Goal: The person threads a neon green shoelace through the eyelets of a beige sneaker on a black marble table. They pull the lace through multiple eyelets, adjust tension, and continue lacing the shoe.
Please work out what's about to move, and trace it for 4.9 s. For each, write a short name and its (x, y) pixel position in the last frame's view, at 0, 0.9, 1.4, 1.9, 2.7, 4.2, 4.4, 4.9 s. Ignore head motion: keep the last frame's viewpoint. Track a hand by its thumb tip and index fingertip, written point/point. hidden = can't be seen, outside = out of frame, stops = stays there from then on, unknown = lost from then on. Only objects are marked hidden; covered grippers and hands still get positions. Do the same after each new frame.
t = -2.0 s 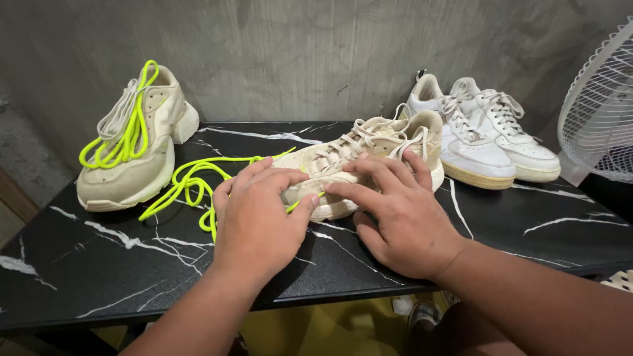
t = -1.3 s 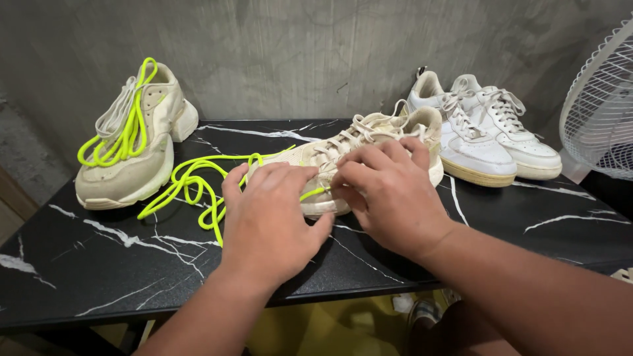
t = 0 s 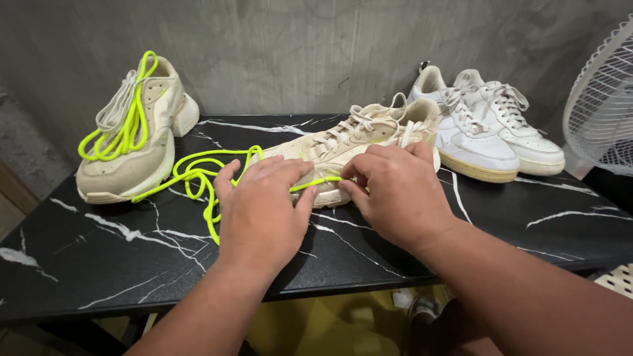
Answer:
neon green shoelace: (205, 182) (205, 182) (205, 183) (300, 193) (315, 186) (331, 179) (333, 178) (325, 180)
left hand: (314, 191)/(309, 167) (320, 194)/(314, 169) (325, 200)/(317, 171) (311, 202)/(311, 169) stops
right hand: (342, 189)/(351, 183) (337, 187)/(344, 175) (351, 181)/(355, 175) (351, 192)/(349, 166) (367, 176)/(373, 171) (395, 153)/(402, 147) (360, 180)/(359, 151) (351, 183)/(353, 175)

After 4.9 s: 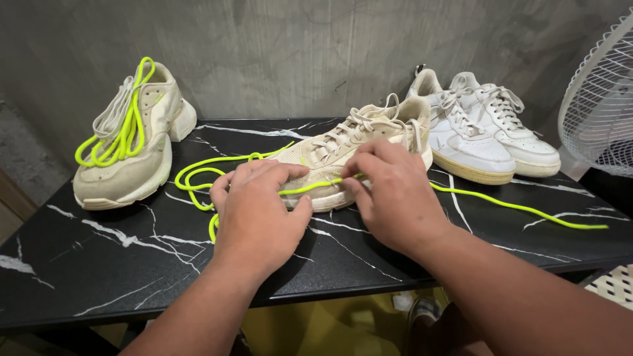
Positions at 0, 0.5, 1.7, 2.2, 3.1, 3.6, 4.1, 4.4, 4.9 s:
neon green shoelace: (321, 184) (329, 184) (331, 182) (328, 184) (337, 185) (331, 187) (336, 185) stops
left hand: (306, 202)/(304, 175) (308, 201)/(304, 175) (312, 202)/(299, 176) (310, 199)/(300, 176) (318, 209)/(302, 169) stops
right hand: (347, 187)/(349, 180) (357, 181)/(360, 154) (391, 159)/(400, 147) (347, 181)/(353, 170) (379, 170)/(385, 154) (349, 187)/(353, 179) (390, 160)/(391, 157) (360, 187)/(361, 161) (361, 181)/(364, 173)

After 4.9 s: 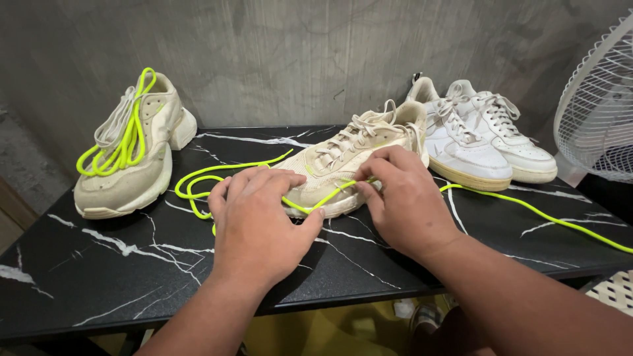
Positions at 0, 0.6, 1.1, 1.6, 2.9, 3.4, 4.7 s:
beige sneaker with beige laces: (348, 159) (349, 161) (347, 162) (350, 164) (356, 154) (377, 156) (335, 153)
neon green shoelace: (334, 192) (334, 191) (332, 191) (341, 188) (343, 185) (364, 199) (364, 209)
left hand: (318, 214)/(300, 179) (312, 209)/(300, 184) (313, 209)/(301, 183) (299, 200)/(277, 161) (321, 209)/(305, 188) (324, 193)/(320, 171) (295, 166)/(287, 170)
right hand: (359, 188)/(361, 180) (365, 191)/(367, 165) (366, 186)/(367, 177) (378, 181)/(380, 169) (373, 179)/(378, 176) (394, 165)/(396, 160) (415, 178)/(418, 155)

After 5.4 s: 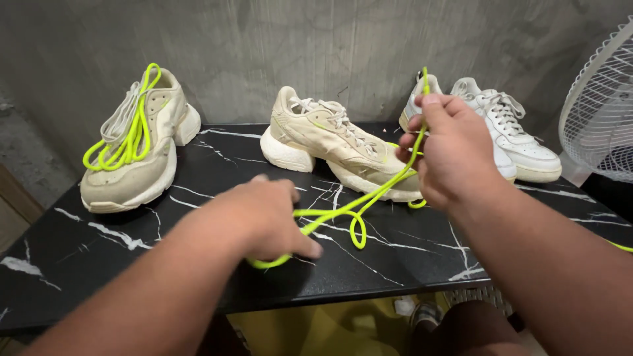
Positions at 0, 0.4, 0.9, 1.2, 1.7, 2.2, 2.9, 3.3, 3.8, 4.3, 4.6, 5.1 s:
beige sneaker with beige laces: (341, 148) (341, 148) (341, 148) (341, 148) (341, 148) (344, 134) (291, 149) (299, 166) (297, 168) (302, 154) (298, 150) (296, 149)
neon green shoelace: (368, 201) (374, 201) (391, 195) (402, 149) (446, 156) (452, 156) (448, 180) (451, 181) (456, 183) (485, 194) stops
left hand: (309, 244)/(294, 224) (304, 214)/(285, 203) (350, 155)/(348, 130) (325, 169)/(327, 163) (360, 173)/(354, 176) (356, 172)/(356, 173) (351, 191)/(341, 189) (291, 175)/(211, 107) (272, 182)/(233, 146) (268, 152)/(244, 144) (270, 146)/(252, 142) (268, 147)/(246, 144)
right hand: (429, 97)/(419, 102) (406, 85)/(396, 98) (399, 134)/(402, 140) (394, 146)/(398, 147) (381, 185)/(388, 182) (389, 190)/(391, 186) (385, 194)/(386, 183) (371, 203)/(372, 198) (374, 199)/(378, 193) (391, 184)/(397, 179) (378, 164)/(382, 153) (373, 163)/(377, 158)

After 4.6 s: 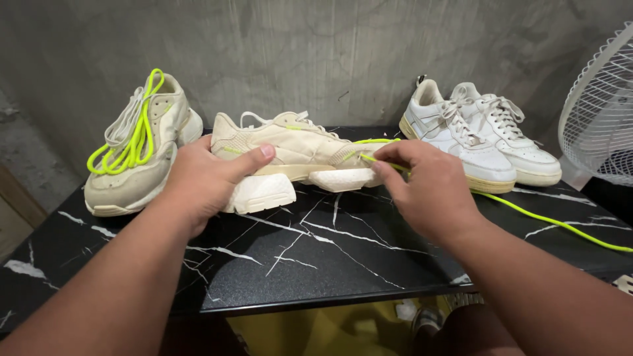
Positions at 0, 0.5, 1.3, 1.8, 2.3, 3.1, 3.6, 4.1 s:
beige sneaker with beige laces: (300, 155) (297, 154) (299, 155) (297, 153) (296, 150) (292, 138) (297, 154) (302, 163)
neon green shoelace: (487, 195) (489, 196) (408, 213) (370, 159) (371, 166) (372, 171) (360, 193) (367, 197)
left hand: (272, 151)/(254, 147) (270, 152)/(248, 148) (271, 157)/(255, 151) (271, 152)/(247, 148) (262, 137)/(199, 89) (338, 160)/(335, 157) (314, 180)/(310, 175) (328, 197)/(323, 190)
right hand: (379, 169)/(382, 158) (373, 168)/(378, 162) (368, 165)/(383, 173) (363, 170)/(377, 157) (360, 192)/(373, 150) (359, 190)/(369, 152) (358, 212)/(372, 174) (364, 206)/(374, 175)

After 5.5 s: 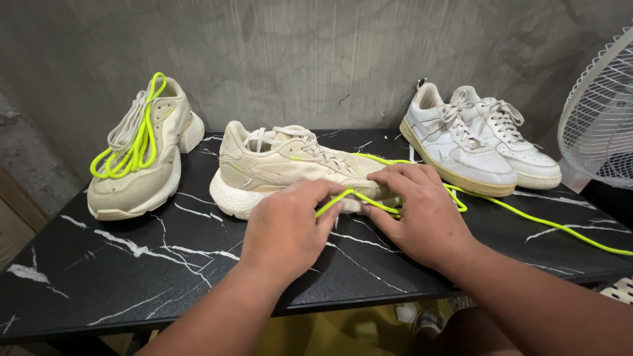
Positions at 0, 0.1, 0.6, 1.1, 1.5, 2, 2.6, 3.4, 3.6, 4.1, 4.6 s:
beige sneaker with beige laces: (299, 167) (298, 166) (298, 164) (302, 162) (303, 164) (302, 157) (306, 155) (306, 156) (309, 157) (306, 160) (307, 162)
left hand: (344, 205)/(338, 189) (339, 202)/(335, 190) (329, 186)/(324, 182) (349, 204)/(335, 185) (355, 205)/(348, 188) (334, 181)/(326, 177) (358, 200)/(345, 174) (328, 176)/(320, 173) (296, 160)/(298, 157) (353, 198)/(343, 179) (349, 199)/(328, 191)

